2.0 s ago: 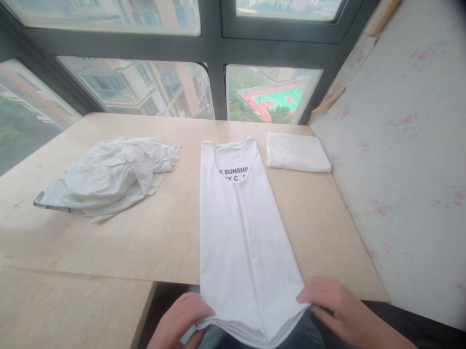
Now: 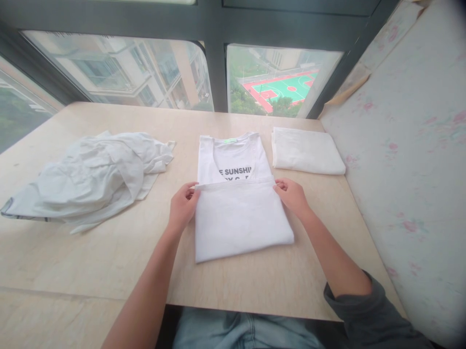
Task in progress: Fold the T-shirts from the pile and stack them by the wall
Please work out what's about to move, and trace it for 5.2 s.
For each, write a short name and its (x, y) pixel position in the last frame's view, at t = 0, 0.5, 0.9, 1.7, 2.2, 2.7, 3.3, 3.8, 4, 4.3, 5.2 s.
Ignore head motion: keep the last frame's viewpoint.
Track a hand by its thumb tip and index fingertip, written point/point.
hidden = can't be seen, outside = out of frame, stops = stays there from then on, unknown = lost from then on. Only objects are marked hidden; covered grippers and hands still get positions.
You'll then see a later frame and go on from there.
white T-shirt with SUNSHINE lettering: (239, 201) (238, 200) (238, 199) (238, 200) (239, 204) (241, 205) (240, 211) (249, 263) (253, 273) (253, 279) (244, 214)
left hand: (201, 192)/(199, 186) (202, 187)/(202, 181) (200, 217)/(193, 204) (201, 258)/(190, 241) (199, 260)/(196, 247) (247, 263)/(251, 238) (242, 297)/(239, 254) outside/(222, 336) outside outside/(177, 339) (216, 189)/(213, 176)
right hand: (276, 187)/(274, 184) (273, 178)/(271, 173) (283, 202)/(282, 196) (289, 241)/(287, 226) (294, 242)/(290, 235) (257, 262)/(245, 241) (267, 280)/(262, 247) (315, 337)/(289, 323) (336, 341)/(316, 338) (350, 320)/(340, 314) (275, 176)/(272, 168)

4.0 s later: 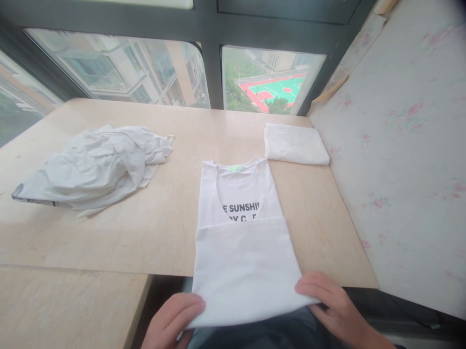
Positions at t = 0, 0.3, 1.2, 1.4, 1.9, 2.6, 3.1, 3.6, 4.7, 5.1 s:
white T-shirt with SUNSHINE lettering: (245, 245) (244, 243) (237, 198) (237, 199) (237, 199) (235, 218) (264, 188) (307, 108) (291, 140) (296, 144)
left hand: (188, 320)/(204, 312) (178, 292)/(180, 288) (212, 176)/(209, 165) (237, 189)/(237, 176) (216, 195)/(210, 180) (204, 216)/(205, 220) (227, 185)/(228, 183) (271, 121)/(270, 122) (289, 166)/(293, 154) (270, 180)/(270, 167)
right hand: (314, 296)/(297, 294) (321, 271)/(314, 268) (266, 165)/(263, 158) (249, 180)/(242, 171) (259, 185)/(256, 173) (273, 212)/(269, 214) (309, 180)/(302, 180) unknown

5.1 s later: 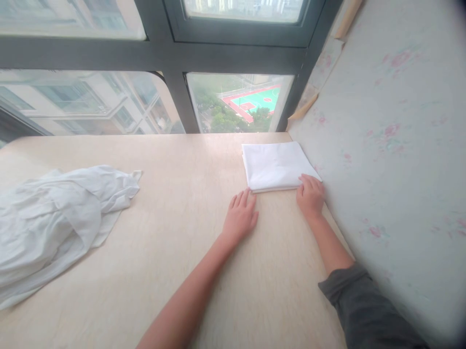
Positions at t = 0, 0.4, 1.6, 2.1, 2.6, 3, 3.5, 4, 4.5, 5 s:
white T-shirt with cartoon mouse print: (51, 221) (51, 221) hidden (157, 174) (200, 216) (197, 223) (193, 231) (189, 232) (196, 242) (205, 240)
left hand: (256, 213)/(255, 196) (178, 225)/(177, 211) unknown
right hand: (302, 186)/(298, 178) (275, 233)/(266, 223) (272, 233)/(265, 224) (271, 233)/(263, 224) (264, 230)/(260, 220) (221, 233)/(218, 222) (225, 235)/(216, 229) (215, 223)/(215, 226) (246, 235)/(259, 240) (259, 284)/(261, 280)

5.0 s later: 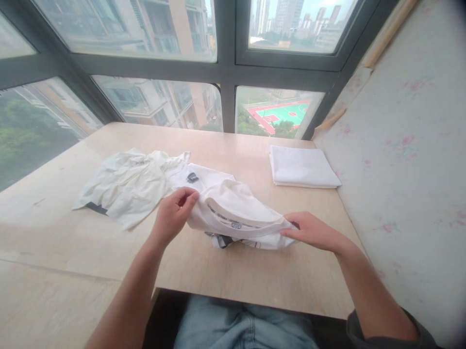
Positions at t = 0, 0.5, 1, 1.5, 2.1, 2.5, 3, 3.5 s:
white T-shirt with cartoon mouse print: (233, 211) (226, 208) (234, 210) (232, 211) (233, 218) (231, 230) (234, 228) (235, 224)
left hand: (197, 195)/(198, 199) (246, 208)/(247, 200) (231, 223)/(234, 221) (248, 227)/(251, 227) (184, 214)/(179, 199) (194, 220)/(193, 220) (241, 247)/(244, 242) (214, 239)/(211, 240)
right hand: (281, 232)/(281, 235) (255, 231)/(253, 220) (270, 219)/(264, 212) (264, 232)/(255, 222) (316, 201)/(315, 199) (299, 205)/(299, 203) (312, 238)/(297, 219) (324, 231)/(314, 231)

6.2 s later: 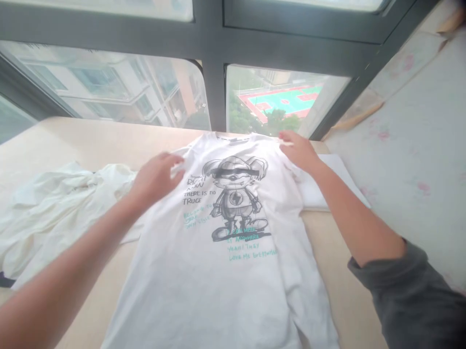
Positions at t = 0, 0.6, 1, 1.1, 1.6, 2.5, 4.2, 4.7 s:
white T-shirt with cartoon mouse print: (229, 238) (222, 249) (225, 252) (230, 253) (232, 253) (235, 257) (232, 106) (234, 174)
left hand: (185, 189)/(182, 182) outside outside outside outside outside unknown
right hand: (284, 148)/(278, 137) outside/(321, 308) (362, 345)/(348, 323) (385, 334)/(374, 308) (373, 345)/(360, 327) (393, 310)/(376, 297) unknown

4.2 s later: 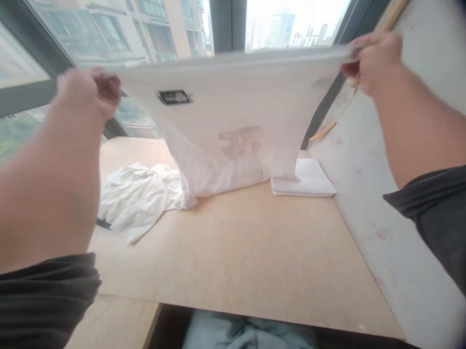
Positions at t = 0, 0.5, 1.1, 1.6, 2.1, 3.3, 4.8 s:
white T-shirt with cartoon mouse print: (237, 126) (238, 164) (239, 220) (240, 225) (239, 226) (240, 221) (244, 219)
cream T-shirt with dark patch: (136, 197) (136, 197) (136, 197) (136, 197) (129, 198) (119, 194) (119, 194)

